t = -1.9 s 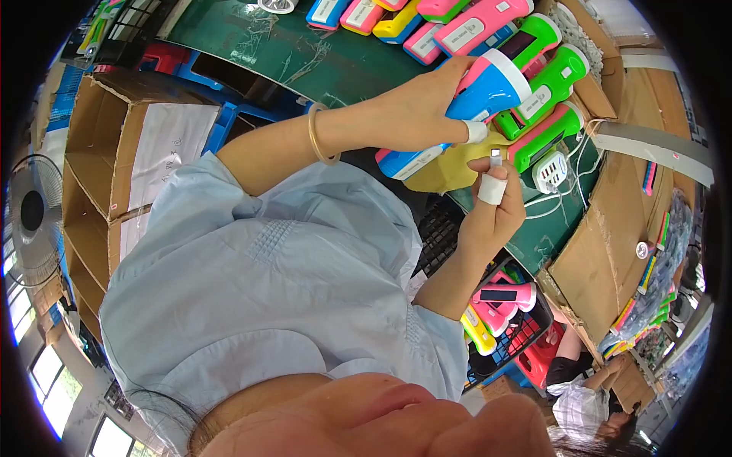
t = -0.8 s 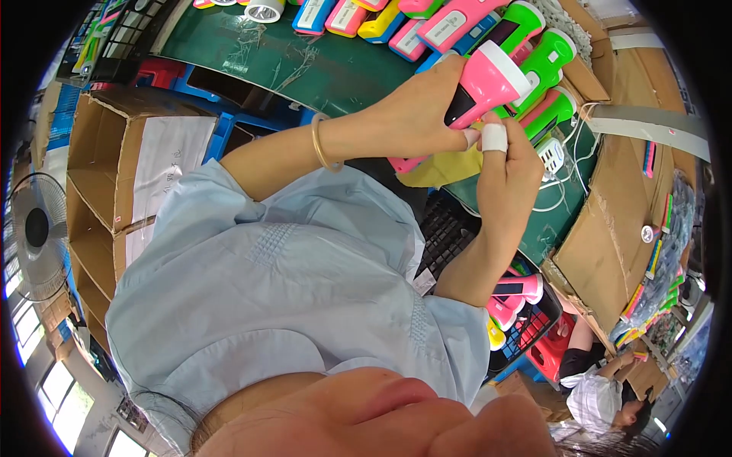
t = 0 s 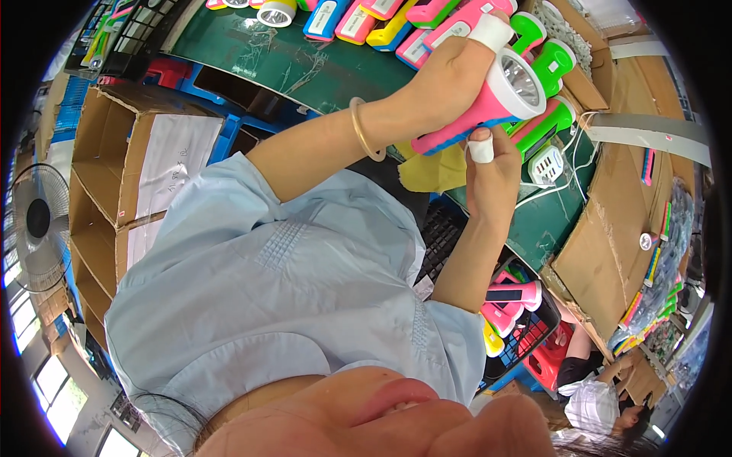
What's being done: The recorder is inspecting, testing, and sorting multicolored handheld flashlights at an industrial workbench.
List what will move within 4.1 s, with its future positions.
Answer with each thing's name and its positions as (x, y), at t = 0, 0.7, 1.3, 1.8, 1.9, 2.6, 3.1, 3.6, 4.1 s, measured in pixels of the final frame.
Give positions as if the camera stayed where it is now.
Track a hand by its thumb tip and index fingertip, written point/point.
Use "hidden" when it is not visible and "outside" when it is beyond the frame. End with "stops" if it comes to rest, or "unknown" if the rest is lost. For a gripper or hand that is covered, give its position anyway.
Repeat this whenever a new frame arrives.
blue and pink flashlight: (484, 109) (482, 99) (618, 227) (654, 257) stops
blue and green flashlight: hidden hidden hidden outside outside (474, 124) (411, 161) (440, 139) (434, 150)
white USB charging cable: (535, 198) (534, 205) (505, 217) (526, 219) (523, 218) (575, 167) (524, 204) (512, 211) (476, 220)
left hand: (493, 38)/(488, 87) (440, 11)/(497, 44) (435, 29)/(454, 38) outside outside (426, 134)/(445, 106) (436, 171)/(450, 164) (471, 101)/(483, 127) (460, 175)/(462, 133)
right hand: (473, 124)/(462, 114) (459, 131)/(497, 128) (600, 229)/(604, 217) (472, 169)/(473, 162) (471, 171)/(473, 163) (525, 153)/(545, 128) (459, 140)/(484, 117) (468, 158)/(466, 147) (488, 103)/(479, 98)

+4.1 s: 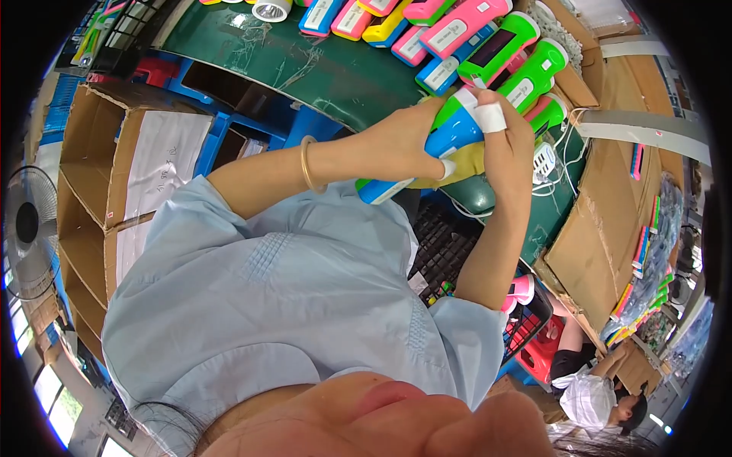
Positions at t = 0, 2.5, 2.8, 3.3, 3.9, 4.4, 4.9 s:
green and pink flashlight: outside outside outside (472, 75) (441, 130) (452, 109) (453, 99)
white USB charging cable: (471, 214) (516, 197) (517, 195) (523, 187) (518, 201) (522, 195) (538, 197)
left hand: (455, 169)/(455, 128) outside outside (422, 38)/(442, 81) (469, 126)/(472, 105) (481, 71)/(489, 89) (479, 91)/(466, 71)
right hand: (482, 98)/(473, 94) (461, 146)/(445, 133) (456, 154)/(440, 144) (483, 99)/(464, 83) (468, 157)/(473, 140) (481, 157)/(474, 143) (500, 161)/(496, 144)

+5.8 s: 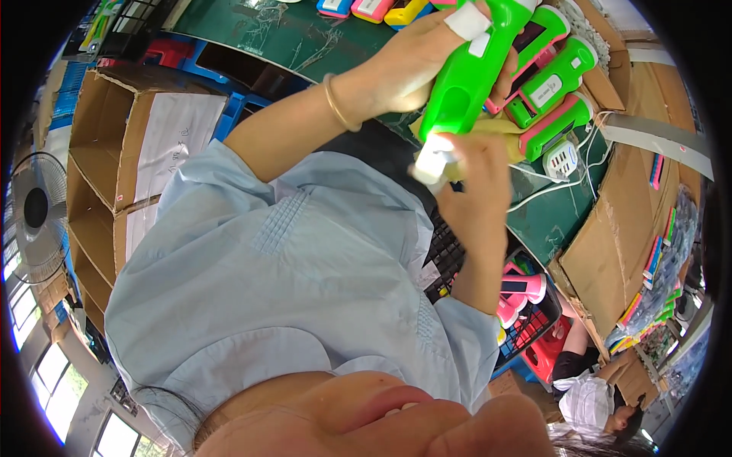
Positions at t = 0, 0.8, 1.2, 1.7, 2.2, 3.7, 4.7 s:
green and pink flashlight: (472, 69) (453, 153) (460, 110) (463, 104) (458, 41) (478, 84) hidden
white USB charging cable: (532, 197) (545, 197) (560, 195) (555, 200) (579, 180) (545, 190) (508, 207)
left hand: (473, 10)/(511, 45) (440, 176)/(469, 116) (469, 143)/(474, 62) (469, 131)/(466, 68) (483, 82)/(466, 23) outside/(504, 29) outside
right hand: (428, 175)/(436, 153) (493, 165)/(485, 158) (510, 157)/(493, 167) (486, 122)/(484, 134) (532, 172)/(534, 151) (477, 106)/(466, 90) (562, 146)/(549, 134)

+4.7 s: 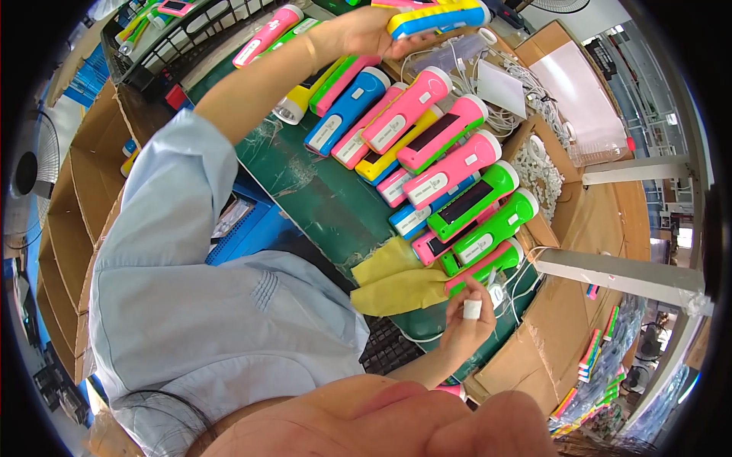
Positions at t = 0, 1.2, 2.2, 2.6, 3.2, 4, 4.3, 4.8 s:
blue and yellow flashlight: (438, 19) (404, 255) (380, 299) (400, 261) (444, 192) (418, 237) (422, 230) (391, 230)
white USB charging cable: (423, 339) (441, 333) (408, 340) (476, 331) (479, 328) (477, 336) (466, 339) (443, 342)
left hand: (406, 18)/(421, 32) (434, 228)/(440, 251) (399, 325)/(404, 298) (437, 255)/(435, 253) (466, 211)/(457, 147) (426, 206)/(452, 221) (444, 216)/(448, 211) (382, 155)/(437, 197)
right hand: (480, 292)/(473, 278) (400, 283)/(405, 271) (429, 264)/(424, 259) (447, 290)/(446, 272) (452, 294)/(453, 276) (402, 290)/(413, 284) (422, 272)/(428, 264) (343, 328)/(336, 320)

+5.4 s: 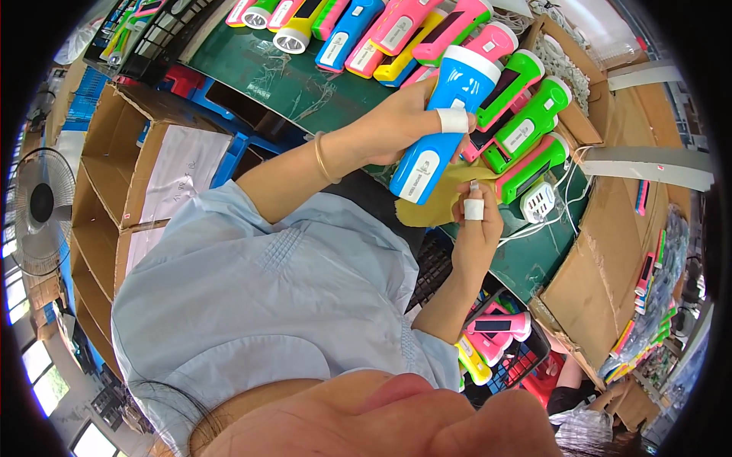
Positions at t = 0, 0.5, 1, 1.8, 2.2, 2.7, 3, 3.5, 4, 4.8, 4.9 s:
blue and yellow flashlight: (444, 126) (450, 135) (458, 136) (452, 133) (449, 132) (447, 116) (618, 244) hidden hidden hidden hidden
blue and green flashlight: hidden hidden hidden hidden hidden hidden hidden outside (466, 106) (415, 223) (412, 205)
white USB charging cable: (520, 234) (534, 236) (536, 241) (522, 229) (510, 237) (504, 236) (497, 254) (544, 245) (485, 248) (529, 237) (528, 238)
left hand: (470, 120)/(470, 106) (463, 153)/(469, 76) (459, 168)/(460, 99) (469, 64)/(482, 65) (446, 63)/(455, 98) (412, 40)/(468, 66) outside outside (435, 111)/(439, 109) (430, 224)/(447, 229) (443, 208)/(450, 204)
right hand: (467, 190)/(458, 183) (493, 192)/(477, 195) (476, 159)/(478, 172) (454, 149)/(449, 130) (444, 148)/(436, 135) (441, 151)/(478, 140) (601, 243)/(610, 244) (536, 179)/(530, 171) (559, 165)/(563, 138) (462, 178)/(465, 168) (467, 161)/(485, 145)

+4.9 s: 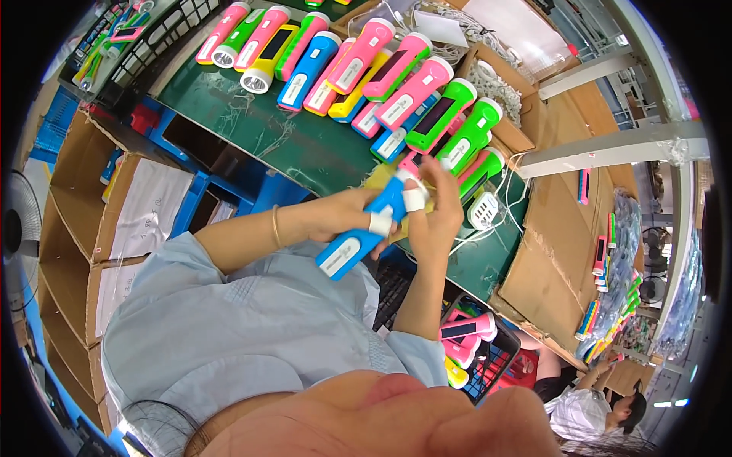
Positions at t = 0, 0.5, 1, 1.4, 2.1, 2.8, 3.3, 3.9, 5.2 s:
blue and green flashlight: (368, 226) (391, 187) (384, 207) (377, 221) (370, 226) (416, 148) (416, 151) (387, 158) (380, 146)
white USB charging cable: (475, 239) (463, 243) (422, 260) (409, 259) (476, 235) (479, 243) (465, 238) (480, 231) (464, 240)
left hand: (396, 224)/(401, 222) (415, 154)/(425, 176) (409, 221)/(403, 182) (392, 241)/(386, 203) (385, 242)/(390, 213) (431, 131)/(433, 131) (424, 123)/(411, 90) (408, 134)/(414, 146) (400, 136)/(404, 125)
right hand: (412, 182)/(427, 167) (410, 210)/(409, 200) (425, 167)/(421, 169) (407, 179)/(406, 179) (404, 181)/(400, 183) (440, 208)/(439, 193) (433, 164)/(430, 156) (414, 184)/(420, 179) (412, 204)/(402, 199)

